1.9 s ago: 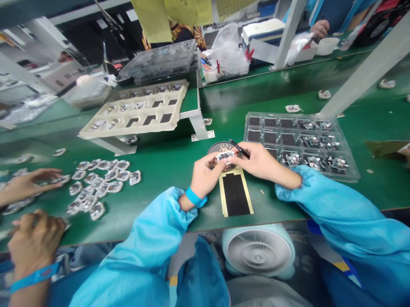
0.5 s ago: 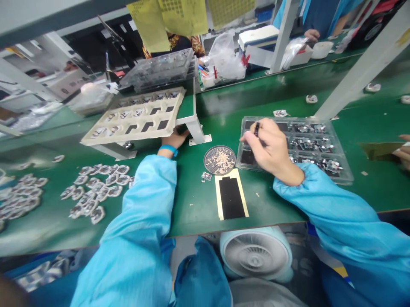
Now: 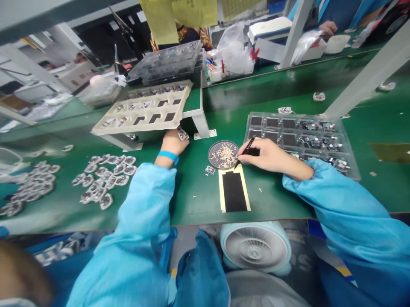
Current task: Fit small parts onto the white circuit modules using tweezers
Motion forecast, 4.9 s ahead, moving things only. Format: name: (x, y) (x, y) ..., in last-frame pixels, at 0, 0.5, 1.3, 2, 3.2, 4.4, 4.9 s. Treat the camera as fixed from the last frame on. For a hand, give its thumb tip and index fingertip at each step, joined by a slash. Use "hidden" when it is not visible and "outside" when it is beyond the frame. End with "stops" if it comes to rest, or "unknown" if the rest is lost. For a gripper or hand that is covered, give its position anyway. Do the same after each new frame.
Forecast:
black tweezers: (245, 151) (245, 151) (256, 147) (248, 153) (248, 150) (307, 148) (240, 145)
white circuit module: (183, 134) (224, 157) (222, 164) (222, 164) (222, 161) (225, 162) (222, 158)
small circuit board: hidden hidden hidden hidden hidden (292, 157) (224, 156)
left hand: (188, 140)/(185, 130) (230, 167)/(229, 149) (225, 163)/(226, 159) (228, 161)/(220, 157) (227, 164)/(220, 155) (230, 160)/(227, 158) (217, 148)/(224, 150)
right hand: (239, 157)/(238, 156) (238, 157)/(240, 154) (244, 154)/(244, 151) (237, 159)/(236, 158) (235, 158)/(235, 156) (289, 153)/(295, 147) (230, 156)/(231, 155)

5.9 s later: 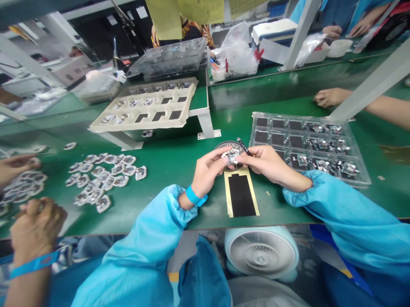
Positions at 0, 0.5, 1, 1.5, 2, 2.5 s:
black tweezers: (245, 148) (246, 148) (245, 153) (247, 152) (249, 148) (247, 160)
left hand: (230, 159)/(232, 149) (237, 164)/(233, 150) (236, 162)/(234, 152) (237, 162)/(233, 158) (232, 163)/(232, 160) (231, 165)/(234, 160)
right hand: (236, 159)/(242, 164) (235, 162)/(238, 154) (234, 162)/(233, 159) (234, 162)/(236, 160) (241, 154)/(240, 156) (238, 164)/(234, 160)

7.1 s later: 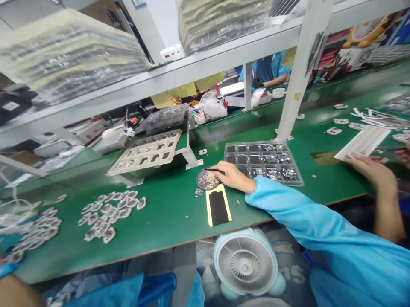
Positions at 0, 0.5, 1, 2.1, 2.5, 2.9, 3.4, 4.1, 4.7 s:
black tweezers: (215, 171) (227, 152) (222, 168) (220, 175) (221, 175) (225, 167) (224, 169) stops
white circuit module: (202, 152) hidden hidden (205, 179) stops
right hand: (214, 171)/(208, 169) (222, 154)/(226, 165) (216, 176)/(218, 175) (214, 185)/(215, 181) (215, 183)/(216, 182) (216, 177)/(218, 172) (214, 176)/(214, 174) stops

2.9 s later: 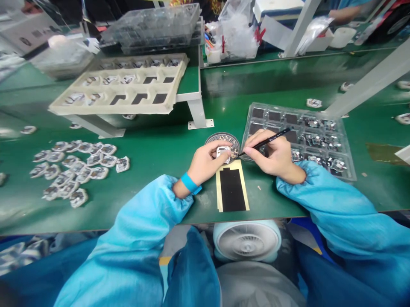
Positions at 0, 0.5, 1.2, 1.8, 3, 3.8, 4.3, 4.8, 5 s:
black tweezers: (265, 142) (259, 145) (256, 144) (255, 144) (258, 141) (260, 148) (324, 98) (308, 133) (303, 143)
right hand: (244, 153)/(248, 148) (240, 151)/(241, 149) (240, 150)/(238, 148) (239, 150)/(237, 148) (242, 150)/(242, 145) (237, 153)/(238, 151) (303, 97)/(293, 109) unknown

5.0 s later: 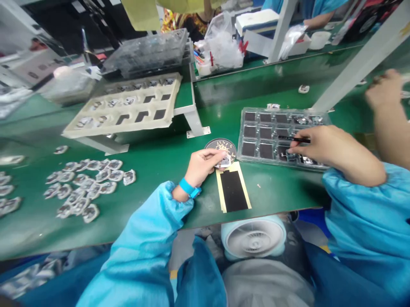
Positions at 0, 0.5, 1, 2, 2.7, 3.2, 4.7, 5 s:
black tweezers: (295, 139) (256, 130) (240, 138) (240, 137) (237, 143) (234, 146) (234, 151) (233, 145)
white circuit module: (224, 159) (221, 154) (221, 149) (223, 150) (223, 151) (223, 154) (221, 156) (204, 146)
small circuit board: (287, 153) (259, 151) (223, 149) (224, 150) (224, 151) (225, 154) (222, 155) (204, 145)
left hand: (228, 152)/(226, 154) (217, 148)/(221, 146) (224, 156)/(221, 139) (227, 157)/(224, 142) (229, 158)/(225, 144) (229, 154)/(225, 151) (223, 156)/(225, 154) (202, 145)/(203, 147)
right hand: (291, 150)/(294, 147) (252, 138)/(253, 135) (228, 149)/(232, 142) (228, 148)/(232, 144) (228, 155)/(228, 150) (227, 155)/(231, 155) (230, 156)/(227, 152) (234, 148)/(232, 147)

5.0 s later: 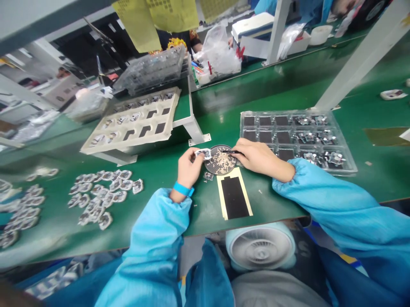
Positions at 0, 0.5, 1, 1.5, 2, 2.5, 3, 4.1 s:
black tweezers: (232, 152) (241, 151) (246, 133) (243, 163) (240, 162) (241, 149) (237, 158) (244, 156)
white circuit module: (254, 117) (254, 117) (254, 117) (254, 117) (243, 113) (240, 150) (217, 168) (217, 171)
left hand: (202, 153)/(203, 155) (172, 140)/(174, 140) (204, 166)/(201, 166) (217, 148)/(216, 146) (238, 122)/(235, 115) (229, 151)/(223, 142) (226, 161)/(225, 157) (225, 167)/(226, 161)
right hand: (233, 154)/(232, 153) (235, 153)/(235, 152) (243, 139)/(255, 148) (232, 158)/(252, 166) (242, 173)/(255, 170) (235, 163)/(236, 162) (231, 168)/(230, 165) (233, 160)/(231, 161)

